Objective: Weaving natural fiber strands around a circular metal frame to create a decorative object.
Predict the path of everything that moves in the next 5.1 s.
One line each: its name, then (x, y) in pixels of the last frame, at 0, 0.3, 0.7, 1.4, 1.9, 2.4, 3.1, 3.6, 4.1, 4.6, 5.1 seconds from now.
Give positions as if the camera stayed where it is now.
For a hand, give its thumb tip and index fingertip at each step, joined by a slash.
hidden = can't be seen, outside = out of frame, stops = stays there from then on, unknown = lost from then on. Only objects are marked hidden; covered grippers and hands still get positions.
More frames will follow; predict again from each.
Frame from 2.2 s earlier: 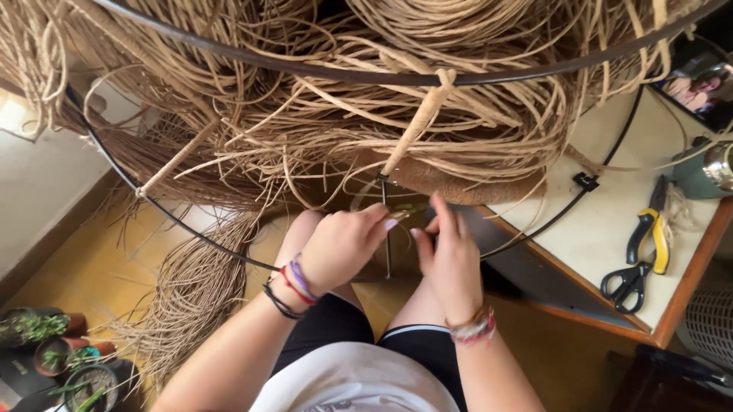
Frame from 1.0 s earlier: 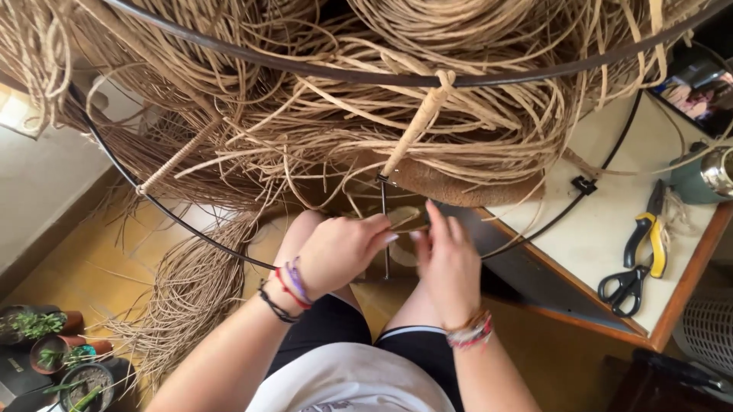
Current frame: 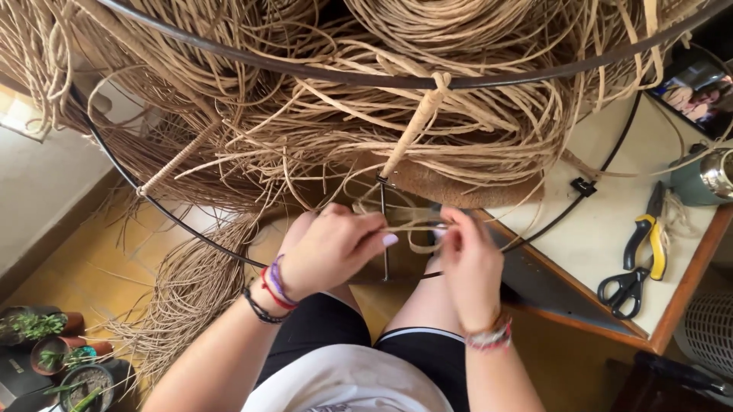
tan fiber strand: (412, 229) (416, 235) (413, 225) (411, 211) (410, 231) (397, 224) (408, 228) (404, 257) (375, 286) (374, 290) (375, 294)
black binder clip: (384, 180) (384, 180) (384, 180) (384, 180) (384, 180) (384, 180) (384, 180) (384, 180) (389, 182) (430, 206) (584, 236)
left hand: (386, 236)/(375, 242) (392, 243)/(382, 250) (399, 251)/(391, 254) (401, 255)/(397, 251) (381, 247)/(369, 245) (384, 243)/(373, 245) (381, 251)/(379, 240) (382, 241)/(400, 216) (380, 199)/(381, 178) (376, 187)/(372, 180) (375, 177)/(374, 177)
right hand: (445, 231)/(442, 213) (440, 237)/(444, 220) (419, 246)/(430, 202) (411, 256)/(403, 228) (451, 232)/(448, 222) (403, 255)/(409, 212) (441, 240)/(439, 210) (437, 235)/(435, 210) (399, 198)/(401, 177) (437, 227)/(442, 214) (583, 246)/(604, 260)

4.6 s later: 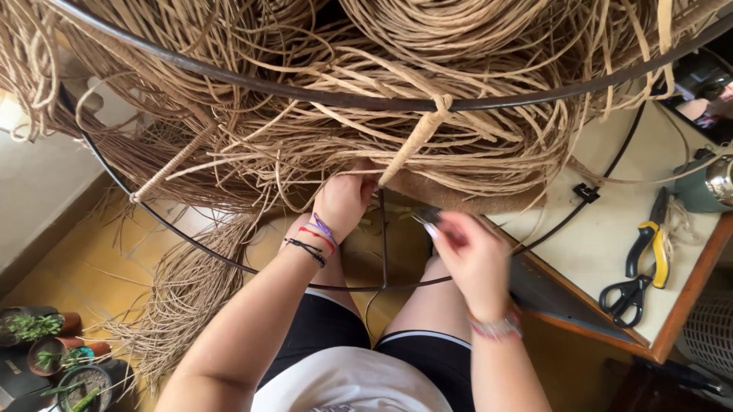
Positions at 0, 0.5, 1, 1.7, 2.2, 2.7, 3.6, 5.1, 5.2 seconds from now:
tan fiber strand: (371, 295) (372, 299) (373, 237) (404, 244) (398, 252) (406, 250) (373, 254) (382, 247) (380, 251)
black binder clip: (427, 215) (583, 241) stops
left hand: (372, 190)/(368, 184) (372, 181)/(371, 180) (363, 224)/(361, 224) (386, 243)/(388, 229) (381, 198)/(388, 181) (371, 200)/(383, 198) (354, 208)/(366, 217) (376, 217)/(382, 190) (372, 237)/(390, 201)
right hand: (434, 233)/(439, 220) (581, 250)/(603, 264) (391, 238)/(378, 236) (409, 213)/(403, 214) (415, 186)/(423, 190) (437, 212)/(433, 225) (420, 236)/(421, 221) (396, 202)/(382, 198) (395, 203)/(382, 202)

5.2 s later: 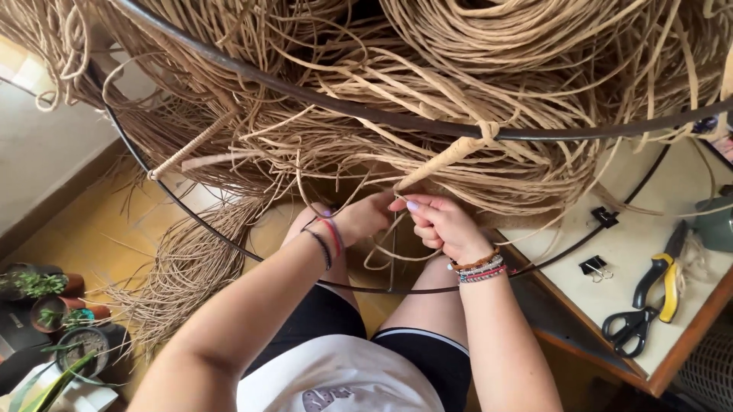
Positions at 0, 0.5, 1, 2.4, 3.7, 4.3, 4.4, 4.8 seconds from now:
tan fiber strand: (389, 250) (395, 273) (381, 273) (403, 258) (394, 267) (395, 259) (393, 254) (387, 253)
left hand: (382, 234)/(404, 200) (359, 251)/(389, 254) (352, 249)/(349, 239) (411, 219)/(414, 219) (375, 253)/(372, 235) (397, 213)/(411, 190) (397, 206)/(408, 184) (378, 204)/(379, 211)
right hand: (410, 204)/(396, 201) (411, 205)/(395, 204) (411, 205)/(395, 204) (423, 208)/(413, 217) (413, 214)/(406, 218) (414, 195)/(418, 215) (407, 196)/(409, 212) (410, 217)/(404, 216)

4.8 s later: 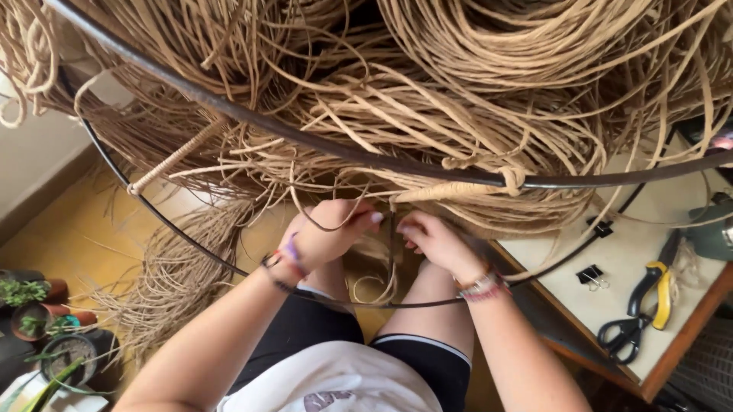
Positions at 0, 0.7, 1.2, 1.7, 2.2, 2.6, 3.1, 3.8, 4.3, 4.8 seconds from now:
tan fiber strand: (384, 269) (395, 267) (397, 261) (398, 262) (386, 246) (383, 264) (392, 268) (391, 243) (390, 261) (386, 284)
left hand: (375, 222)/(376, 227) (344, 259)/(342, 278) (380, 253)/(384, 223) (394, 214)/(388, 212) (436, 290)/(433, 296) (328, 265)/(312, 273) (404, 224)/(402, 207) (442, 290)/(452, 283) (347, 260)/(319, 299) (404, 248)/(400, 260)
right hand: (407, 231)/(401, 229) (423, 222)/(405, 220) (415, 219)/(418, 237) (397, 218)/(402, 231) (419, 231)/(406, 211) (414, 218)/(414, 214) (406, 217)/(413, 243) (422, 230)/(407, 213) (416, 228)/(412, 222) (410, 224)/(404, 225)

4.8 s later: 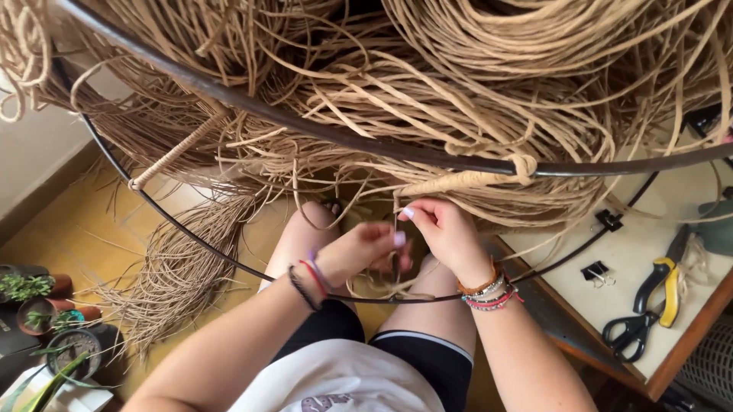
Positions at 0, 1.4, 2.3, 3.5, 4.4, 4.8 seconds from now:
tan fiber strand: (387, 275) (398, 267) (392, 262) (393, 259) (399, 261) (393, 258)
left hand: (405, 238)/(401, 250) (388, 233)/(391, 234) (408, 236)/(408, 245) (391, 224)/(394, 226) (386, 242)/(385, 230) (395, 218)/(409, 207)
right hand: (411, 214)/(405, 215) (433, 218)/(427, 210) (431, 225)/(423, 234) (405, 227)/(401, 235) (417, 223)/(415, 230) (407, 223)/(405, 230)

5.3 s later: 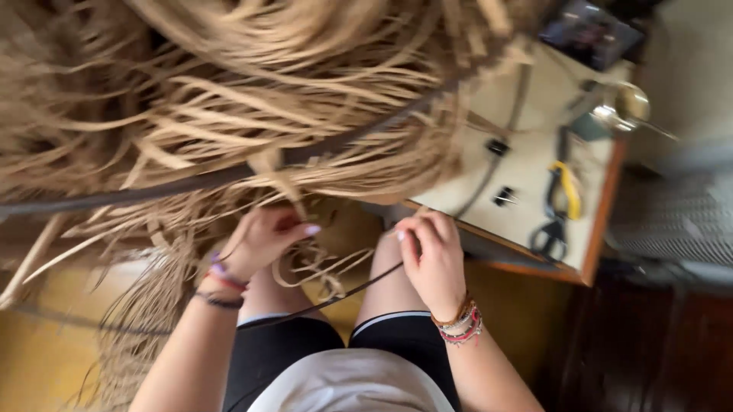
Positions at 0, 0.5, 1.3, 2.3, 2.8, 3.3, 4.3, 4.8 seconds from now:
tan fiber strand: (315, 265) (322, 255) (324, 258) (329, 275) (330, 275) (313, 279) (308, 265) (342, 272)
black binder clip: (505, 197) (508, 184) (459, 206) (320, 224) (309, 226) (304, 220) stops
left hand: (315, 231)/(295, 237) (310, 224)/(299, 228) (309, 224)/(298, 226) (320, 257)/(297, 217) (320, 255)/(291, 212) (297, 244)/(271, 206) (330, 297)/(322, 293) (346, 314)/(339, 300)
right hand: (400, 232)/(397, 228) (514, 186)/(517, 195) (461, 211)/(457, 212) (330, 214)/(332, 221) (323, 221)/(319, 210) (339, 266)/(334, 262) (342, 280)/(328, 271) (384, 246)/(370, 235)

